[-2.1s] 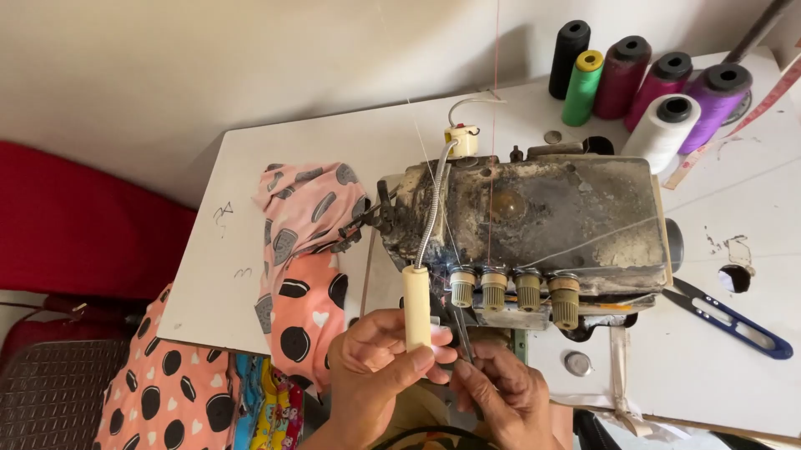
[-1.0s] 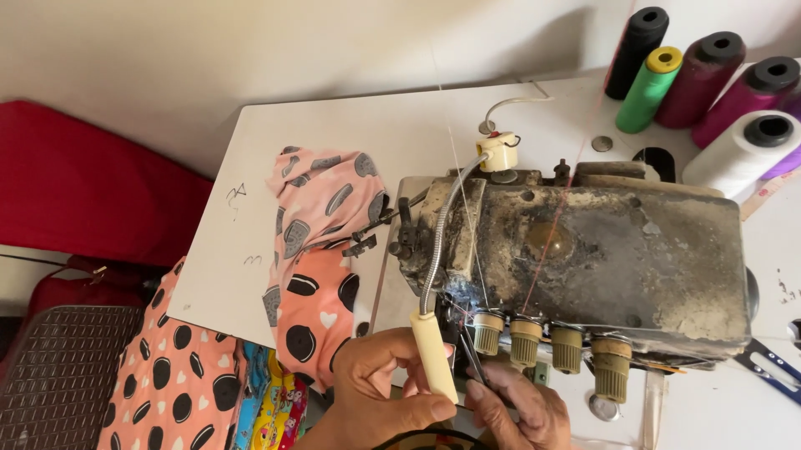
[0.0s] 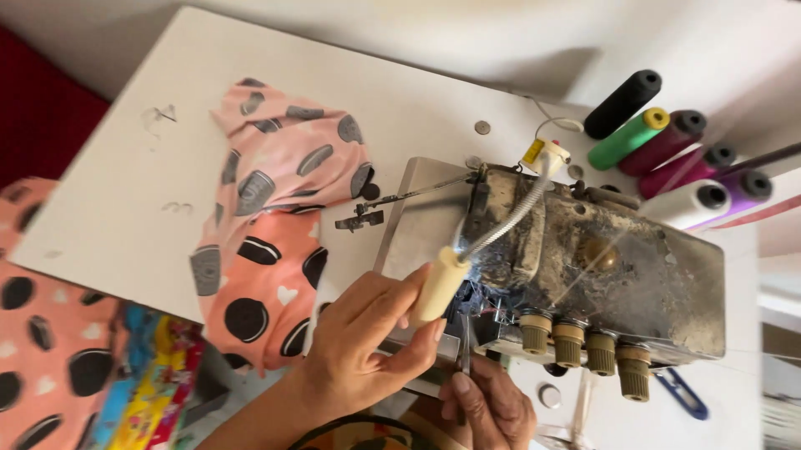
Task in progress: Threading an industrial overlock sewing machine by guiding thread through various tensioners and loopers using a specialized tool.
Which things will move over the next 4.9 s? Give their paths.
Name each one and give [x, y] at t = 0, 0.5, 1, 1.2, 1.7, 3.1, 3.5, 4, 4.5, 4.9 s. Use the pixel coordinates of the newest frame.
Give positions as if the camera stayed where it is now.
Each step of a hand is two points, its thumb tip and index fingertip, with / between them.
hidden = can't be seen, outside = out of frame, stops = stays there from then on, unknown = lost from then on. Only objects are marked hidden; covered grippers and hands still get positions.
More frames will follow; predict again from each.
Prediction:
cream gooseneck lamp: [441, 286] [418, 266] [402, 267] [405, 279] [398, 276] [413, 293] stops
metal tweezers: [464, 352] [427, 353] [408, 354] [410, 361] [410, 352] hidden hidden hidden hidden hidden
left hand: [436, 321]/[425, 272] [370, 290]/[349, 236] [340, 295]/[341, 241] [343, 303]/[350, 259] [337, 299]/[345, 256] [390, 343]/[402, 298] [396, 342]/[407, 298] [392, 340]/[404, 303] [380, 337]/[393, 292] [384, 337]/[393, 295]
right hand: [457, 378]/[453, 367] [410, 367]/[418, 361] [397, 358]/[398, 346] [403, 363]/[401, 351] [401, 363]/[395, 350] [670, 355]/[665, 356] [670, 339]/[661, 341] [686, 351]/[681, 386] [668, 361]/[655, 355] [676, 347]/[658, 344]

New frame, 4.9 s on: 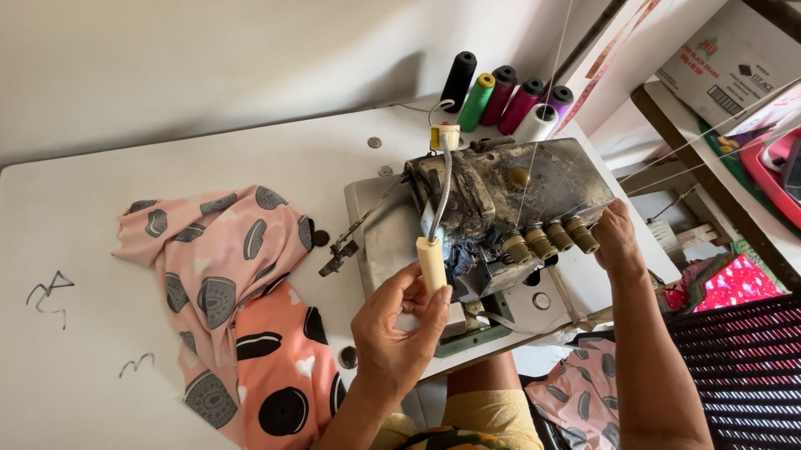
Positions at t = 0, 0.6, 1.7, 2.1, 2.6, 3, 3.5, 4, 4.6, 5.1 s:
metal tweezers: hidden hidden [478, 267] [483, 267] [490, 266] [487, 283] [510, 316] [550, 190] [691, 154] [589, 207]
thin pink thread: hidden hidden hidden hidden hidden [451, 285] [470, 303] [457, 307] [434, 327] [417, 330]
left hand: [445, 294]/[429, 265] [437, 295]/[419, 266] [425, 300]/[406, 270] [429, 299]/[408, 272] [426, 301]/[406, 272] [444, 310]/[417, 303] [473, 300]/[460, 287] [450, 319]/[440, 311] [409, 341]/[402, 333] [389, 341]/[384, 331]
right hand: [588, 208]/[578, 212] [621, 320]/[635, 305] [497, 290]/[494, 269] [503, 290]/[500, 269] [506, 287]/[509, 276] [508, 302]/[509, 292] [531, 329]/[523, 319] [521, 210]/[523, 191] [624, 157]/[623, 160] [617, 185]/[630, 208]

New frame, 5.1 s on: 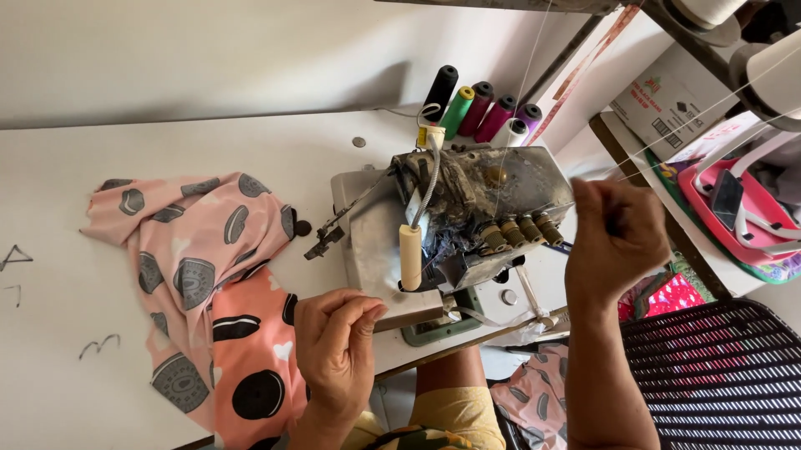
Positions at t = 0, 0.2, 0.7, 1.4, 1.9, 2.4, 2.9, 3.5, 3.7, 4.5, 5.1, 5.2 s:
metal tweezers: [559, 194] [534, 208] [545, 192] [509, 311] [512, 316] [516, 320] [519, 325] [507, 327] [498, 322] [468, 332] [437, 350] [440, 352]
thin pink thread: [407, 297] [409, 296] [407, 299] [415, 308] [420, 317] [442, 284] [456, 295] [436, 291] [422, 300] [402, 300] stops
left hand: [381, 306]/[376, 297] [385, 307]/[381, 298] [378, 302]/[380, 304] [383, 329]/[387, 331] [401, 345]/[404, 345] [432, 329]/[429, 323] [450, 314]/[446, 286] [432, 325]/[426, 318] [415, 329]/[408, 324] [394, 318]/[381, 325] [388, 315]/[399, 318] [391, 317]/[398, 320]
right hand: [582, 176]/[592, 196] [507, 205]/[531, 184] [519, 185]/[527, 187] [473, 290]/[479, 285] [452, 263]/[455, 252] [434, 365]/[436, 316] [470, 310]/[470, 307] [449, 320]/[445, 317] [442, 319]/[439, 316] [433, 309]/[424, 300] [440, 372]/[431, 360] [441, 371]/[432, 363]

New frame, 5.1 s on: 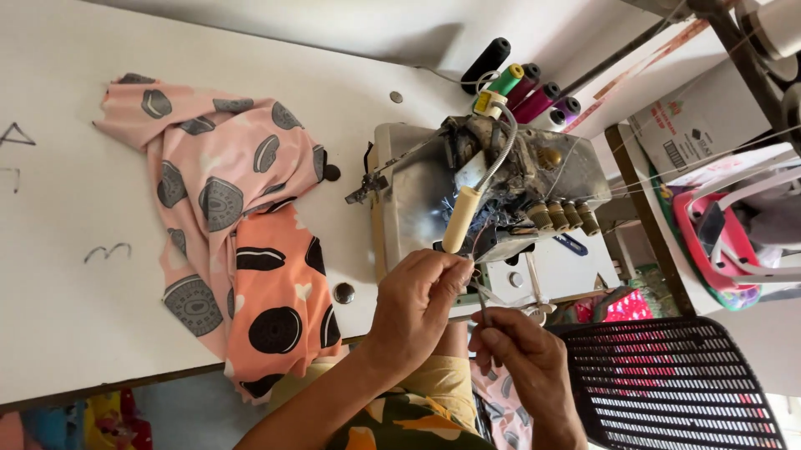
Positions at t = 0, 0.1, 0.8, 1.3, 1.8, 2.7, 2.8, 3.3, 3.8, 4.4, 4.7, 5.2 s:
metal tweezers: [483, 312] [487, 314] [532, 296] [548, 273] [589, 168] [603, 153] [623, 176] [496, 333] [457, 330] [440, 322] [438, 323] [445, 314]
thin pink thread: [477, 254] [483, 252] [502, 253] [496, 259] [491, 259] [489, 261] [490, 261] [487, 263] [435, 262] [420, 255] [424, 261] [432, 267]
left hand: [465, 268]/[466, 273] [468, 270]/[467, 275] [485, 271]/[485, 274] [459, 287]/[464, 298] [455, 289]/[460, 297] [461, 293]/[455, 291] [463, 290]/[456, 291] [468, 288]/[460, 297] [420, 277]/[420, 277] [408, 267]/[407, 273] [413, 271]/[415, 273] [417, 270]/[418, 278]
right hand: [485, 333]/[475, 321] [488, 332]/[477, 323] [533, 316]/[517, 307] [547, 292]/[541, 270] [580, 174]/[576, 177] [583, 167]/[586, 155] [583, 186]/[606, 157] [504, 361]/[479, 345] [452, 339]/[441, 346] [435, 330]/[427, 336] [430, 329]/[425, 343] [441, 320]/[432, 335]

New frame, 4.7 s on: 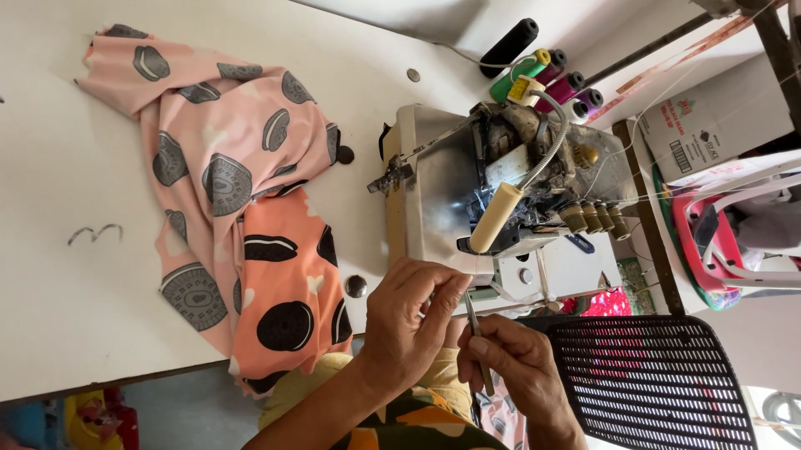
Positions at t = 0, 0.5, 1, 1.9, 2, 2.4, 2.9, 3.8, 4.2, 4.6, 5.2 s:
metal tweezers: [477, 334] [484, 325] [499, 306] [521, 246] [519, 245] [519, 245] [524, 248] stops
thin pink thread: [474, 270] [473, 275] [496, 264] [529, 219] [527, 215] [530, 213] stops
left hand: [462, 282]/[462, 283] [467, 280]/[466, 288] [479, 292]/[466, 260] [386, 233]/[372, 254] [384, 233]/[371, 254] [380, 233]/[367, 253] [383, 232]/[372, 254] stops
right hand: [469, 340]/[461, 354] [482, 332]/[468, 346] [495, 323]/[480, 327] [515, 262]/[501, 264] [511, 259]/[497, 261] [512, 258]/[498, 259] [517, 260]/[501, 262] [516, 255]/[503, 261] stops

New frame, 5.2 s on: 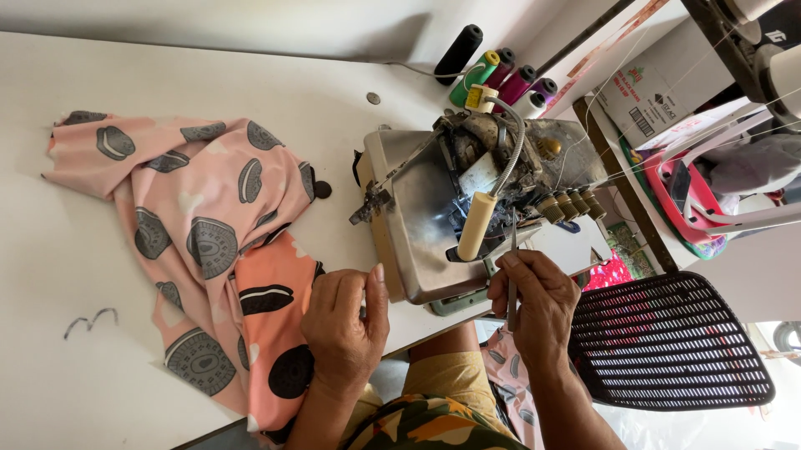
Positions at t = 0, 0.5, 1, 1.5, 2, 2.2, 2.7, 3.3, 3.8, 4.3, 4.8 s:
cream gooseneck lamp: [476, 226] [476, 226] [476, 226] [476, 226] [476, 226] [476, 226] [473, 205] [474, 199] [471, 204] [467, 206] [464, 204]
metal tweezers: [513, 249] [516, 248] [519, 250] [501, 292] [498, 361] [543, 364] [592, 246] [580, 232] [592, 233] [582, 246] [582, 246]
thin pink thread: [513, 210] [516, 210] [519, 213] [499, 238] [499, 238] hidden hidden hidden hidden [511, 236] [498, 226]
left hand: [374, 269]/[370, 290] [374, 270]/[369, 291] [373, 269]/[370, 293] [392, 277]/[383, 290] [509, 287]/[517, 290] [554, 262]/[566, 263] [526, 225]/[566, 223] [539, 218]/[555, 242] [522, 226]/[537, 247] [509, 229]/[504, 245] [498, 225]/[490, 239]
right hand: [507, 257]/[494, 267] [510, 257]/[497, 267] [512, 258]/[499, 268] [499, 308]/[486, 315] [521, 389]/[491, 359] [559, 383]/[541, 367] [604, 264]/[608, 242] [592, 241]/[594, 227] [606, 235]/[612, 230] [525, 258]/[526, 255] [502, 234]/[501, 227]

